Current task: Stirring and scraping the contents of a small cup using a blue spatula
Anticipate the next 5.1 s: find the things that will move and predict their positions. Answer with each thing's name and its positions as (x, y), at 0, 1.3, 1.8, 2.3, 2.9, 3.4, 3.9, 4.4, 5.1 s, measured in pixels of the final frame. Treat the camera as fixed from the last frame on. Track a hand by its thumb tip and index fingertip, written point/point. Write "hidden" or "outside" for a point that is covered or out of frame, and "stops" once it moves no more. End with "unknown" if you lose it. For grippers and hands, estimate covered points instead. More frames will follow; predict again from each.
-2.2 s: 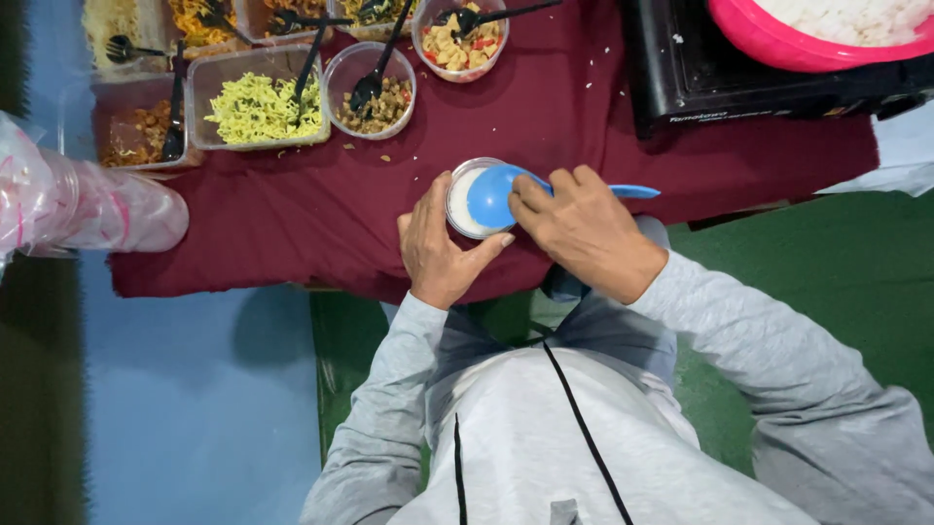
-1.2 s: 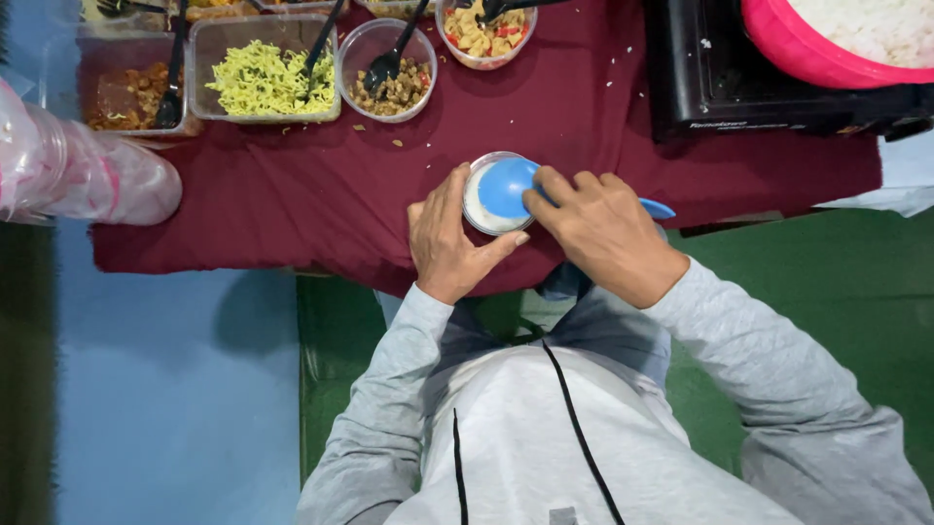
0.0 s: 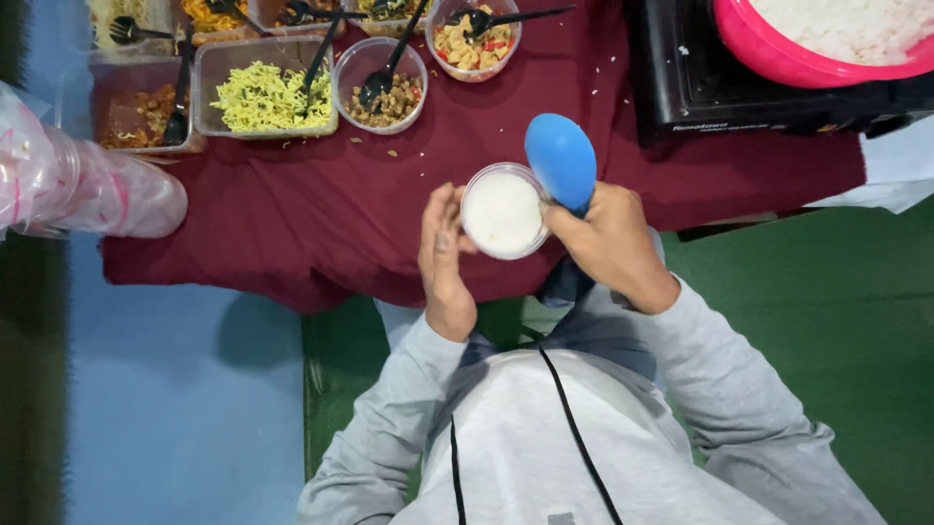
clear plastic cup of rice: (505, 210) (512, 310) (516, 306) (519, 301) (525, 299) (514, 296) stops
blue plastic rice spatula: (572, 201) (568, 318) (568, 310) (568, 305) (577, 291) (582, 272) (562, 284) (565, 286) (562, 301)
left hand: (440, 238)/(442, 189) (482, 266)/(507, 278) (485, 263)/(508, 276) (490, 259)/(517, 267) (495, 256)/(521, 262) (489, 255)/(516, 259) (492, 262)/(525, 268) (492, 262)/(524, 262) (487, 264)/(512, 266)
right hand: (557, 212)/(566, 223) (577, 317)/(540, 310) (580, 309)/(541, 300) (552, 312)/(548, 286) (554, 285)/(560, 274) (555, 267)/(565, 253) (530, 281)/(541, 280) (538, 282)/(547, 277) (543, 298)/(551, 282)

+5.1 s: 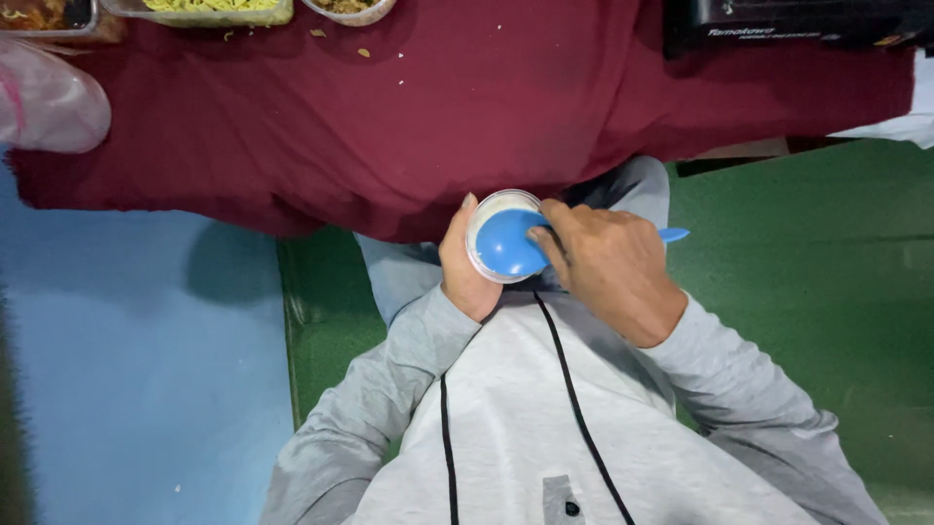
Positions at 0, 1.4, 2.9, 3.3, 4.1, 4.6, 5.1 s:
clear plastic cup of rice: (509, 236) (520, 265) (499, 243) stops
blue plastic rice spatula: (560, 239) (566, 210) (583, 223) (575, 231) (563, 247) (550, 258) (554, 259)
right hand: (540, 235)/(549, 218) (545, 232)/(531, 187) (544, 223)/(560, 183) (546, 232)/(550, 191) (548, 239)/(547, 228) (535, 247)/(529, 229) (538, 245)/(538, 225)

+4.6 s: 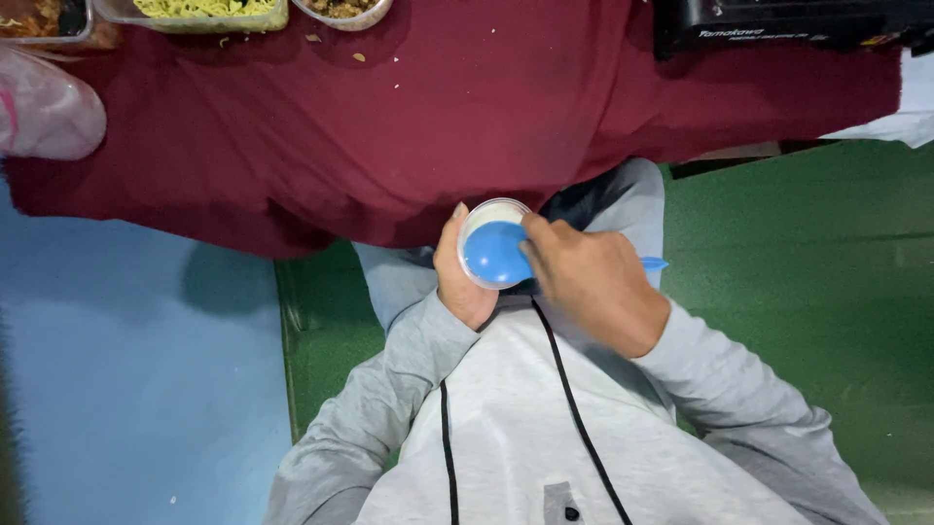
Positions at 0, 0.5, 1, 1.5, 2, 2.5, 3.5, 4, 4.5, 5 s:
left hand: (467, 205)/(492, 210) (468, 196)/(490, 207) (467, 197)/(494, 212) (471, 206)/(497, 219) (463, 205)/(487, 212) (468, 193)/(493, 199) (465, 204)/(485, 212) (469, 199)/(489, 209) (464, 194)/(486, 207) (458, 187)/(483, 200)
right hand: (532, 247)/(526, 229) (534, 246)/(534, 225) (515, 278)/(523, 250) (540, 269)/(515, 251) (543, 263)/(514, 242) (543, 271)/(522, 248) (546, 256)/(513, 242) (545, 258)/(516, 244) (537, 263)/(534, 203) (519, 287)/(524, 203)

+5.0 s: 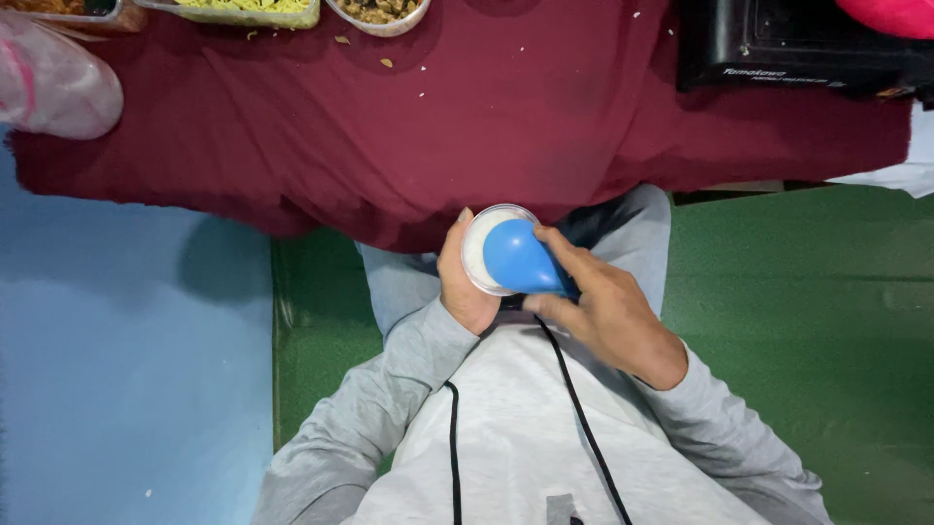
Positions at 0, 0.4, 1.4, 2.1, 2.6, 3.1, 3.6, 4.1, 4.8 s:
blue plastic rice spatula: (560, 281) (557, 278) (556, 256) (543, 265) (553, 253) (543, 262) (580, 252) (579, 226) (563, 262)
left hand: (473, 201)/(496, 216) (475, 207)/(491, 222) (478, 204)/(499, 214) (475, 198)/(489, 217) (469, 200)/(492, 210) (470, 207)/(485, 217) (467, 209)/(495, 202) (477, 199)/(526, 206) (477, 202)/(500, 212)
right hand: (527, 305)/(538, 222) (526, 291)/(531, 235) (554, 249)/(534, 219) (542, 266)/(504, 233) (545, 250)/(525, 218) (538, 259)/(510, 234) (549, 246)/(561, 214) (556, 235)/(555, 202) (566, 254)/(536, 227)

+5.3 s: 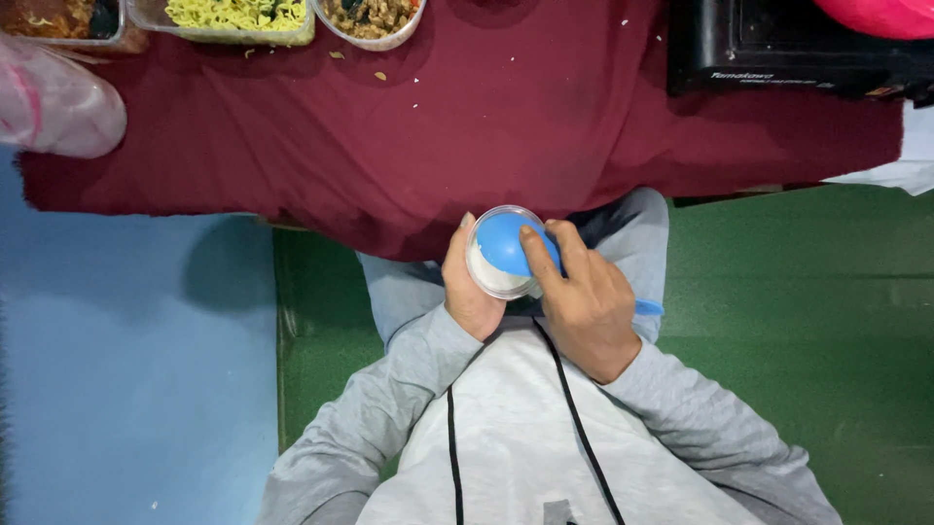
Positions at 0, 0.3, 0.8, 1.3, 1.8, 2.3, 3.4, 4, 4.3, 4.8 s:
blue plastic rice spatula: (553, 267) (549, 267) (573, 245) (579, 224) (566, 251) (555, 259) (575, 229) (563, 259) stops
left hand: (476, 212)/(498, 222) (474, 217)/(493, 224) (466, 208)/(496, 201) (464, 208)/(514, 201) (465, 205)/(499, 200) (470, 208)/(494, 213) (466, 206)/(513, 201) (470, 208)/(499, 208) stops
right hand: (555, 259)/(524, 228) (550, 256)/(520, 229) (549, 241)/(561, 211) (550, 228)/(547, 198) (558, 237)/(535, 214) (554, 247)/(526, 221) (550, 226)/(545, 199) (563, 249)/(538, 223) (558, 251)/(528, 223) (554, 250)/(526, 220)

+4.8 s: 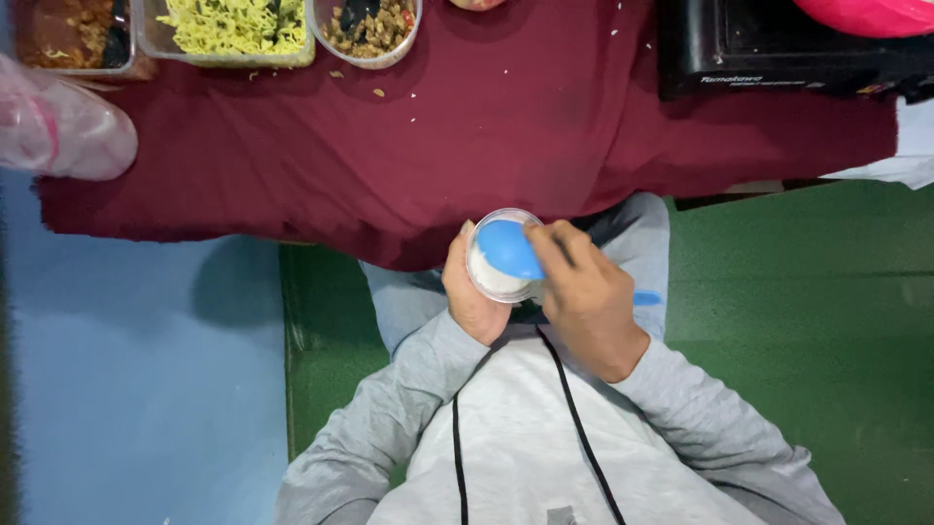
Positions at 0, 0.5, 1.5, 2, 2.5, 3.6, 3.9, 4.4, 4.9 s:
blue plastic rice spatula: (555, 265) (568, 250) (556, 273) (549, 266) (568, 254) (549, 268) (543, 266) (547, 266) (565, 248)
left hand: (474, 221)/(498, 224) (461, 220)/(494, 211) (460, 215)/(490, 216) (466, 215)/(489, 221) (452, 214)/(486, 206) (456, 217)/(486, 215) (459, 219)/(486, 220) (460, 217)/(488, 218) (449, 218)/(486, 208)
right hand: (551, 256)/(522, 228) (546, 247)/(546, 216) (552, 256)/(524, 234) (549, 251)/(518, 223) (547, 249)/(544, 216) (548, 256)/(518, 228) (543, 255)/(512, 227) (548, 254)/(515, 229) (535, 241)/(533, 218)

